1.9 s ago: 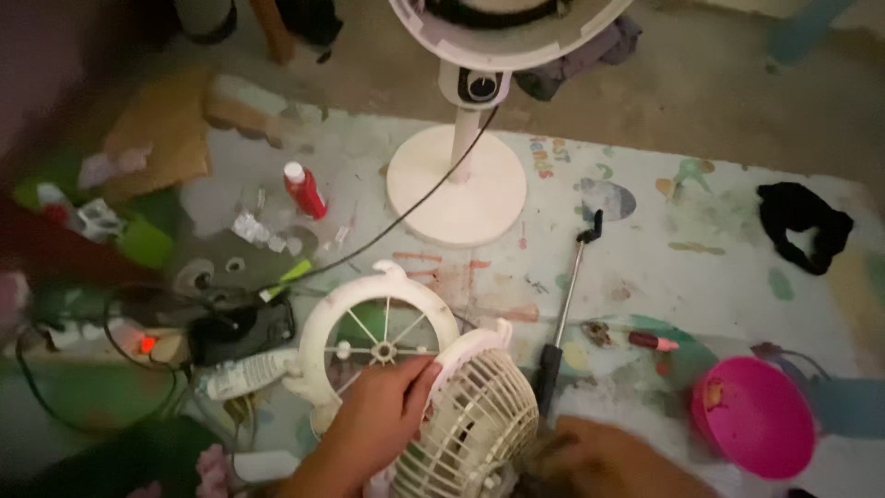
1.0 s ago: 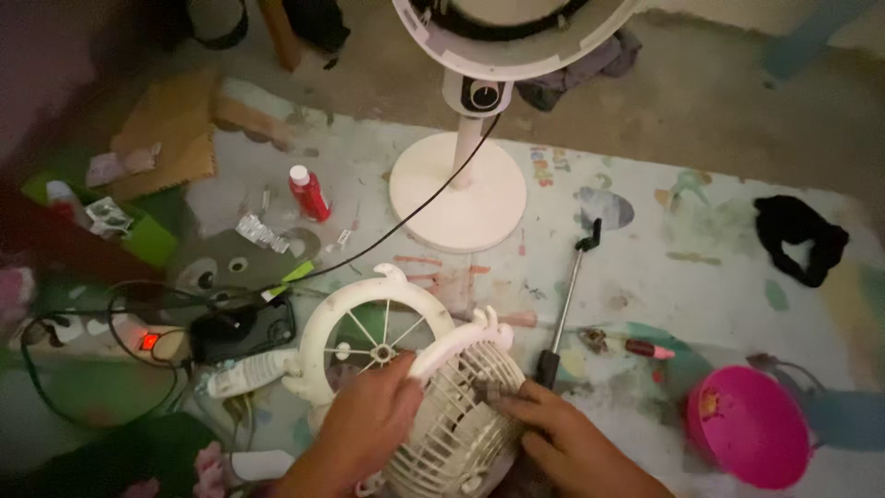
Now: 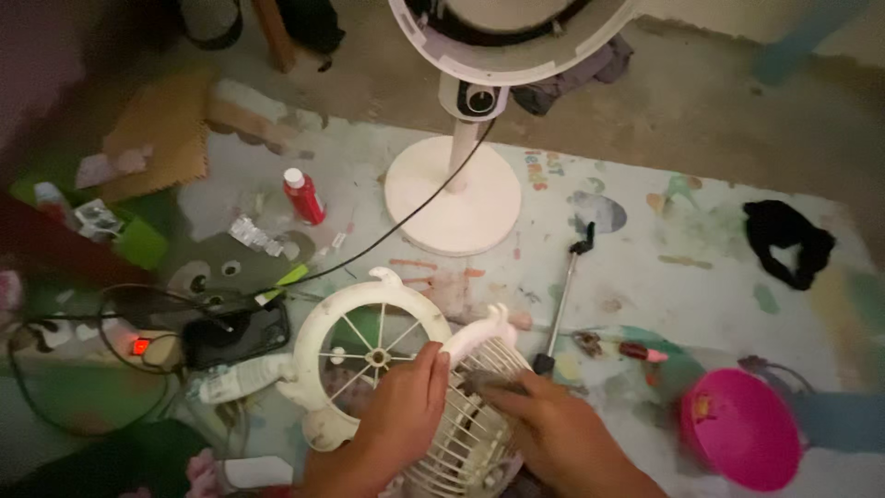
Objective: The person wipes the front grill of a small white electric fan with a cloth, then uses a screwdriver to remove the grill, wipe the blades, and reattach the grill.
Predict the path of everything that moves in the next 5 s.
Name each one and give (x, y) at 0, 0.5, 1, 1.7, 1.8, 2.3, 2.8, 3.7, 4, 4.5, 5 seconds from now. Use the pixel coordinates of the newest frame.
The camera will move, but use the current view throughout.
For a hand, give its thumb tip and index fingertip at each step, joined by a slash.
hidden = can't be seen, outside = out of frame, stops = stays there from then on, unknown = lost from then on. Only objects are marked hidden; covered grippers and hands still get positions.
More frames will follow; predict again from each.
small white fan body with rear cage and blades: (463, 415) (463, 418) (467, 413) (448, 422) (458, 414) (461, 415) (476, 432) (454, 415) (441, 418) (443, 430) (458, 423)
brown checked cloth: (495, 390) (501, 402) (512, 394) (519, 433) (532, 436) (519, 429) (528, 415) (547, 425) (526, 427) (520, 444) (552, 431)
left hand: (447, 355)/(444, 359) (445, 364)/(443, 365) (439, 374)/(440, 372) (452, 346)/(435, 358) (448, 352)/(434, 370) (435, 361)/(427, 378) (455, 392)/(435, 403) (424, 376)/(410, 387) (407, 377)/(397, 387) (398, 400)/(393, 401) (384, 427)/(399, 426)
right hand: (510, 421)/(481, 389) (510, 432)/(488, 402) (530, 432)/(501, 397) (549, 470)/(508, 436) (557, 462)/(520, 429) (518, 451)/(487, 417) (547, 446)/(510, 409) (553, 398)/(514, 365) (519, 427)/(495, 395) (545, 469)/(499, 426) (537, 404)/(544, 361)

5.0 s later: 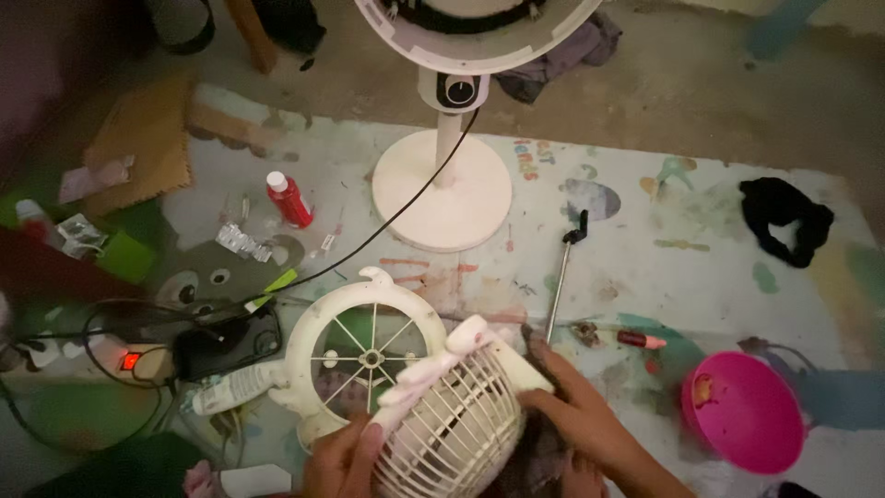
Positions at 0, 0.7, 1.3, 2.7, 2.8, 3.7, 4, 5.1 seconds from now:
small white fan body with rear cage and blades: (449, 419) (457, 424) (452, 421) (469, 436) (459, 434) (453, 444) (452, 445) (460, 415)
brown checked cloth: (545, 422) (547, 393) (516, 434) (541, 406) (502, 390) (519, 406) (532, 426) (511, 358)
left hand: (374, 427)/(390, 425) (445, 380)/(432, 371) (436, 382)/(425, 388) (448, 403)/(441, 392) (449, 405)/(441, 391) (442, 404)/(431, 405) (433, 413)/(429, 402) (427, 419)/(420, 390)
right hand: (529, 396)/(536, 352) (537, 384)/(546, 348) (523, 451)/(491, 421) (542, 415)/(524, 399) (501, 406)/(489, 383) (521, 420)/(496, 391) (533, 395)/(507, 358) (495, 355)/(493, 365)

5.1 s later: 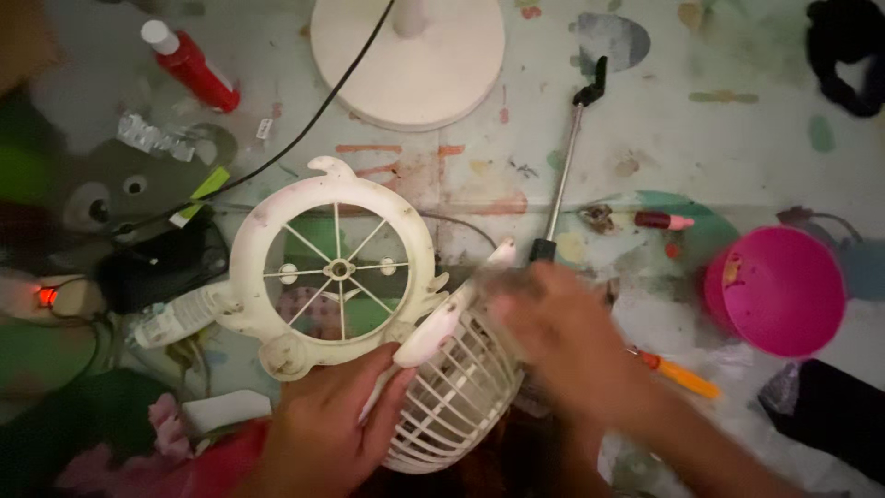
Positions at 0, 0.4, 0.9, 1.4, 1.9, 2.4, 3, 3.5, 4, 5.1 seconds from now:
small white fan body with rear cage and blades: (447, 376) (438, 371) (433, 363) (453, 371) (436, 353) (414, 349) (396, 318) (395, 326) (396, 317) (430, 332)
brown checked cloth: (514, 297) (538, 296) (513, 320) (501, 309) (519, 329) (526, 362) (552, 348) (515, 330) (550, 347) (570, 336)
left hand: (404, 384)/(391, 349) (401, 359)/(390, 332) (392, 340)/(385, 321) (432, 343)/(417, 325) (405, 310)/(398, 301) (352, 280)/(348, 281) (315, 292)/(306, 277) (303, 289)/(301, 297) (298, 328)/(297, 308) (376, 278)/(354, 280)
right hand: (491, 298)/(490, 305) (533, 312)/(529, 315) (503, 362)/(493, 336) (497, 331)/(486, 334) (522, 373)/(516, 348) (470, 395)/(457, 353) (482, 395)/(463, 363) (502, 358)/(483, 326) (570, 291)/(553, 283) (524, 358)/(519, 340)

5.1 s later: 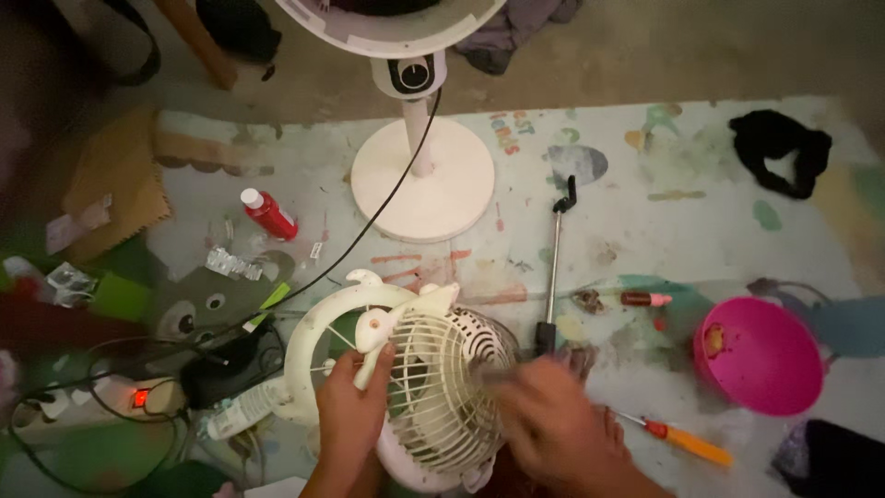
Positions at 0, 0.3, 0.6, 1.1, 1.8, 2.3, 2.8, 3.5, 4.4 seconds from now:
small white fan body with rear cage and blades: (436, 391) (438, 390) (444, 387) (445, 373) (439, 390) (415, 406) (417, 416) (417, 411) (427, 415)
brown checked cloth: (532, 376) (531, 397) (501, 392) (474, 443) (536, 422) (547, 446) (550, 440) (487, 350) (483, 428)
left hand: (392, 347)/(376, 353) (418, 358)/(381, 356) (425, 340)/(387, 335) (438, 336)/(392, 331) (410, 351)/(379, 352) (372, 371)/(357, 373) (348, 382)/(350, 387) (360, 383)/(361, 386) (359, 372)/(359, 386)
right hand: (501, 396)/(496, 382) (510, 448)/(492, 417) (504, 427)/(498, 401) (496, 478)/(467, 458) (581, 404)/(561, 380) (611, 414)/(590, 402) (571, 437)/(574, 411) (491, 353)/(501, 321) (510, 467)/(503, 424)

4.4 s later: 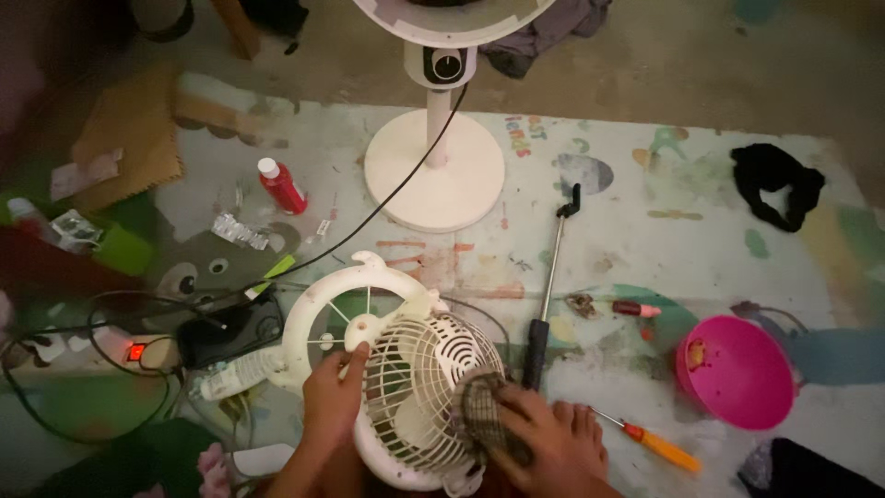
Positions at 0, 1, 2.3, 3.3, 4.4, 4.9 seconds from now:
small white fan body with rear cage and blades: (426, 397) (427, 389) (440, 391) (475, 393) (435, 419) (435, 419)
white spoked front grill with yellow feet: (357, 335) (357, 335) (357, 335) (357, 335) (309, 305) (418, 310)
brown checked cloth: (484, 412) (511, 441) (713, 153) (629, 200) stops
left hand: (364, 348)/(361, 362) (359, 350)/(362, 366) (408, 347)/(399, 356) (405, 462)/(406, 407) (228, 349)/(179, 284) (343, 346)/(326, 289)
right hand: (504, 453)/(500, 412) (522, 460)/(523, 409) (679, 215)/(672, 204) (559, 412)/(550, 394) (540, 374)/(532, 338) (407, 474)/(405, 334)

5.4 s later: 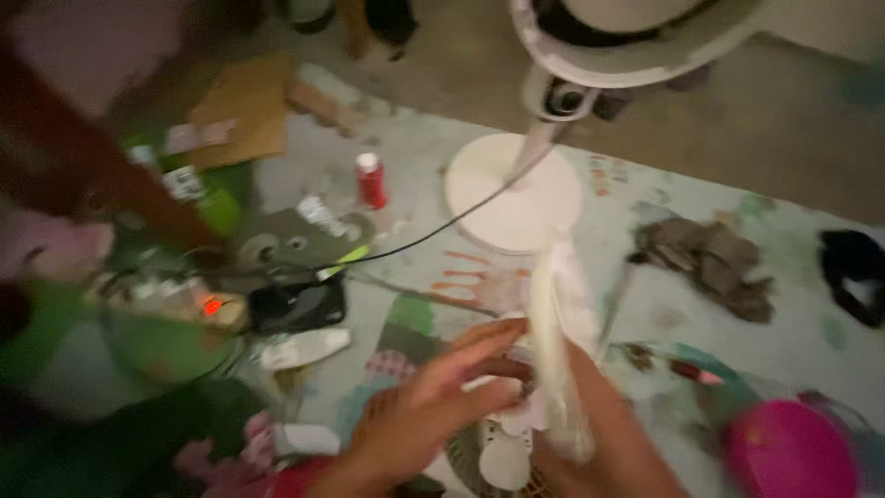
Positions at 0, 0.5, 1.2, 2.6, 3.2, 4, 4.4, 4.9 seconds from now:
small white fan body with rear cage and blades: (505, 445) (518, 415) (520, 414) (512, 417) (517, 421) (504, 355) (508, 354) (528, 332)
white spoked front grill with yellow feet: (560, 353) (504, 408) (504, 405) (500, 412) (505, 413) (496, 348) (496, 348) (509, 354)
left hand: (507, 399)/(520, 343) (440, 414)/(417, 362) (448, 404)/(428, 356) (446, 399)/(425, 360) (456, 400)/(423, 380) (439, 340)/(421, 312) (441, 332)/(424, 313) (451, 357)/(434, 302)
right hand: (498, 445)/(490, 378) (606, 415)/(597, 403) (585, 427)/(599, 405) (574, 426)/(575, 420) (575, 442)/(573, 413) (562, 386)/(574, 350) (560, 369)/(566, 347) (571, 387)/(590, 342)

